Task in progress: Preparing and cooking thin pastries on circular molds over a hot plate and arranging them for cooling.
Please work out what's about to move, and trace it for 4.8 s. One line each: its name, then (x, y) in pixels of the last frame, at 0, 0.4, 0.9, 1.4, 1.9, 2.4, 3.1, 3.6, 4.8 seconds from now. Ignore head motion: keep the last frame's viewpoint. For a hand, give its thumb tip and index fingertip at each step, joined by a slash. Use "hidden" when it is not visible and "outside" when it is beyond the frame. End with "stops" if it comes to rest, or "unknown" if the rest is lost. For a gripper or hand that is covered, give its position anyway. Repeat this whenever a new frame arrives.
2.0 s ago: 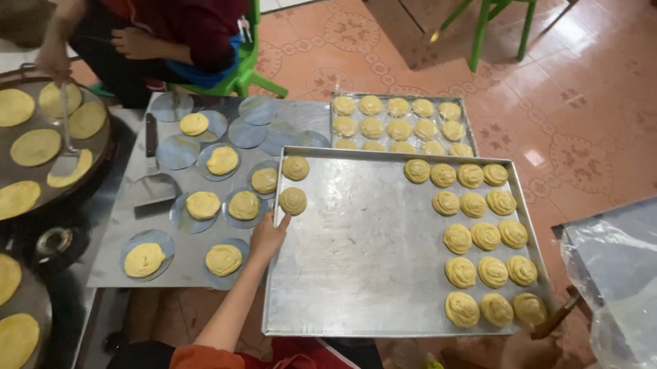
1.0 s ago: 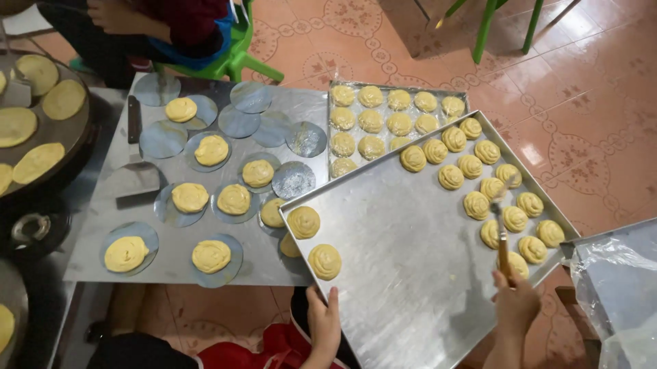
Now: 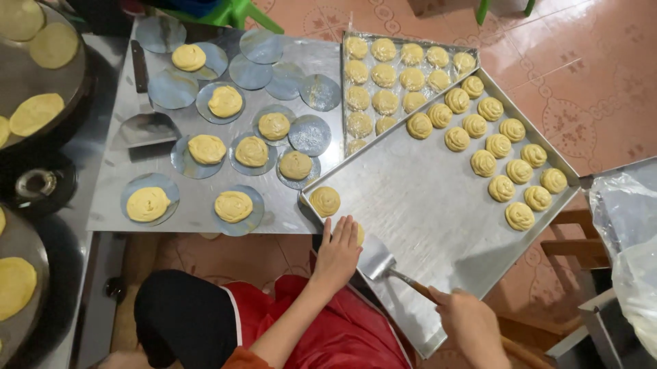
large metal baking tray: (436, 210) (436, 210) (436, 210) (436, 210) (436, 210) (436, 210) (436, 210) (440, 189) (374, 206)
metal spatula with long wooden handle: (423, 290) (431, 273) (404, 271) (402, 249) (418, 254) (403, 235) stops
coiled yellow dough round: (354, 234) (339, 212) (325, 190) (318, 183) (288, 196) (259, 227) (302, 133) stops
coiled yellow dough round: (324, 201) (324, 201) (324, 201) (326, 195) (306, 198) (333, 186) (328, 157) (315, 90) (315, 90)
left hand: (361, 250)/(353, 221) (348, 214)/(344, 206) (323, 199)/(320, 180) (321, 192)/(316, 177) (287, 202)/(288, 192) (234, 231)/(235, 217) (264, 196)/(276, 170) (300, 209)/(297, 193) (293, 234)/(283, 249)
right hand: (441, 310)/(430, 288) (463, 305)/(440, 269) (408, 278)/(399, 265) (402, 257)/(394, 238) (419, 273)/(423, 255) (360, 162)/(322, 169) (360, 132)/(324, 144) (380, 137)/(381, 119) (466, 242)/(465, 255)

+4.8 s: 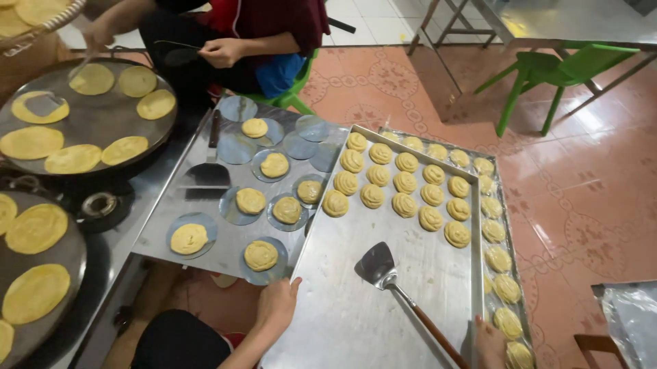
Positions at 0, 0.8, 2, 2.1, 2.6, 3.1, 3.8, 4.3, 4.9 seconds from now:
large metal baking tray: (385, 266) (443, 258) (454, 256) (451, 256) (425, 255) (409, 253) (404, 259) stops
metal spatula with long wooden handle: (419, 313) (419, 313) (419, 313) (419, 313) (487, 257) (392, 239) (449, 338) (457, 335) (450, 326)
coiled yellow dough round: (372, 196) (372, 196) (372, 196) (372, 196) (372, 196) (372, 196) (372, 196) (355, 221) (341, 242)
left hand: (302, 280)/(291, 293) (390, 349)/(376, 345) (324, 185)/(317, 186) (322, 194)/(316, 194) (304, 245)/(297, 248) (285, 263)/(280, 266) (343, 291)/(338, 270) (378, 292)/(375, 264) (344, 244)/(338, 230)
right hand: (479, 316)/(480, 332) (523, 254)/(527, 256) (568, 336)/(597, 317) (544, 314)/(564, 293) (484, 274)/(481, 262) (397, 255)/(397, 237) (452, 342)/(451, 333) (426, 318)/(420, 304) (421, 309)/(412, 298)

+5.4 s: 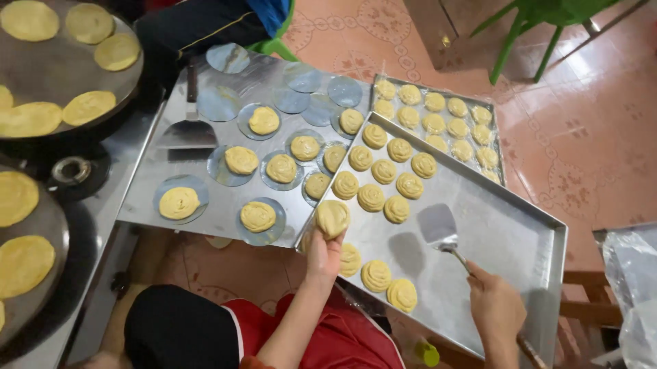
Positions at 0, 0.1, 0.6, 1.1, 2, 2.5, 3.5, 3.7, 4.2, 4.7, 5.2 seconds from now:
metal spatula with long wooden handle: (474, 275) (474, 281) (461, 265) (461, 265) (461, 265) (451, 275) (447, 279) (474, 279) (417, 277) (398, 242) (377, 203)
coiled yellow dough round: (326, 219) (313, 219) (263, 246) (129, 258) (297, 94) stops
coiled yellow dough round: (334, 216) (331, 217) (294, 255) (212, 92) (225, 96) stops
coiled yellow dough round: (396, 209) (396, 209) (396, 209) (396, 209) (396, 209) (396, 209) (372, 196) (352, 195) (332, 222) (235, 228) (313, 150)
coiled yellow dough round: (371, 198) (371, 198) (371, 198) (371, 198) (371, 198) (371, 198) (378, 203) (367, 201) (349, 228) (365, 126) (319, 107)
left hand: (321, 219)/(329, 210) (310, 224)/(314, 214) (247, 249)/(248, 235) (88, 271)/(104, 253) (234, 214)/(236, 207) (383, 200)/(385, 185) (381, 198)/(374, 186) (349, 191)/(358, 187) (335, 223)/(337, 213) (215, 227)/(227, 212) (277, 143)/(281, 128)
right hand: (471, 281)/(470, 267) (470, 283)/(475, 270) (335, 225)/(301, 240) (232, 95)/(237, 89) (424, 199)/(444, 180) (447, 273)/(453, 259) (416, 256)/(411, 243) (463, 278)/(465, 278) (405, 254)/(397, 243) (388, 121)/(366, 116) (344, 128)/(310, 135)

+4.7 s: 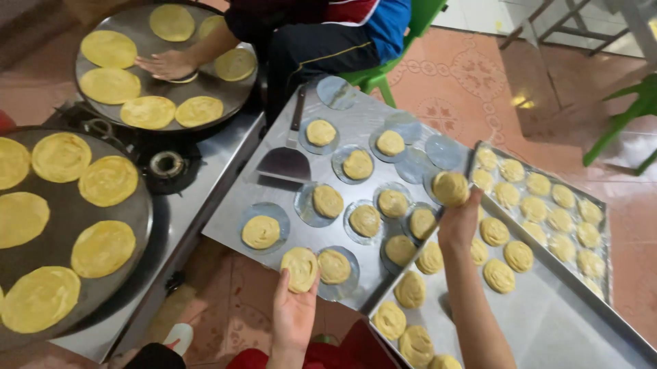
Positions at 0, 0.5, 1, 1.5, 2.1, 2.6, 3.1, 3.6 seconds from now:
metal spatula with long wooden handle: (482, 335) (471, 290) (471, 290) (481, 356) (582, 354) (521, 344) (500, 358) hidden
coiled yellow dough round: (299, 270) (388, 201) (432, 139) stops
coiled yellow dough round: (450, 188) (398, 155) stops
coiled yellow dough round: (499, 275) (499, 275) (499, 275) (499, 275) (477, 250) (454, 236) (404, 243) (295, 226)
coiled yellow dough round: (476, 251) (476, 251) (476, 251) (476, 251) (476, 251) (462, 253) (443, 255) (391, 182)
left hand: (284, 270)/(297, 254) (373, 202)/(374, 183) (347, 250)/(353, 244) (443, 259)/(445, 251) (490, 267)/(473, 238) (463, 242)/(458, 225) (409, 243)/(417, 240) (286, 219)/(295, 207)
right hand: (481, 191)/(453, 177) (429, 187)/(390, 185) (495, 232)/(501, 218) (463, 348)/(466, 339) (533, 319)/(530, 311) (484, 310)/(478, 305) (495, 358)/(492, 349) (441, 182)/(402, 179)

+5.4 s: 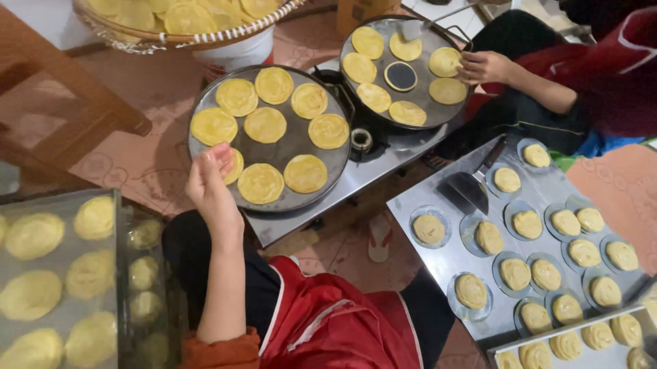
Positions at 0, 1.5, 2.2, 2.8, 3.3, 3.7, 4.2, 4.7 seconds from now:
metal spatula with long wooden handle: hidden (338, 166) (339, 192) (375, 194) (369, 189) (365, 120) (366, 181) (345, 192)
flat round yellow pastry: (306, 173) (306, 173) (293, 146) (252, 167) (268, 151) hidden hidden hidden
flat round yellow pastry: (261, 183) (261, 183) (261, 183) (261, 183) (270, 166) hidden hidden hidden
flat round yellow pastry: (328, 130) (328, 130) (328, 130) (328, 130) (328, 130) (328, 130) (316, 124) (270, 171)
left hand: (206, 153)/(222, 145) (203, 105)/(212, 110) (207, 110)/(213, 114) (205, 108)/(212, 113) (179, 103)/(188, 105) (184, 112)/(192, 113) (189, 108)/(196, 114) (192, 107)/(200, 113)

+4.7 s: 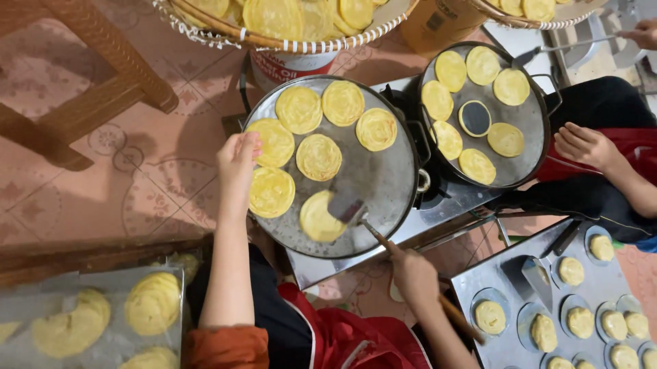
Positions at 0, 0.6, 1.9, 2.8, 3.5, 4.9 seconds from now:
metal spatula with long wooden handle: (400, 256) (423, 159) (373, 157) (369, 39) (353, 162) (342, 182)
flat round yellow pastry: (322, 216) (308, 219) stops
flat round yellow pastry: (377, 129) (358, 112) (325, 99) outside (290, 13) (290, 13)
flat round yellow pastry: (343, 103) (343, 103) (323, 105) outside hidden hidden
flat round yellow pastry: (299, 110) (299, 110) (299, 110) (299, 110) (290, 110) (329, 107)
right hand: (403, 255)/(394, 233) (410, 149)/(412, 155) (372, 160)/(374, 150) (390, 75)/(379, 50) (350, 158)/(351, 152) (335, 183)/(336, 174)

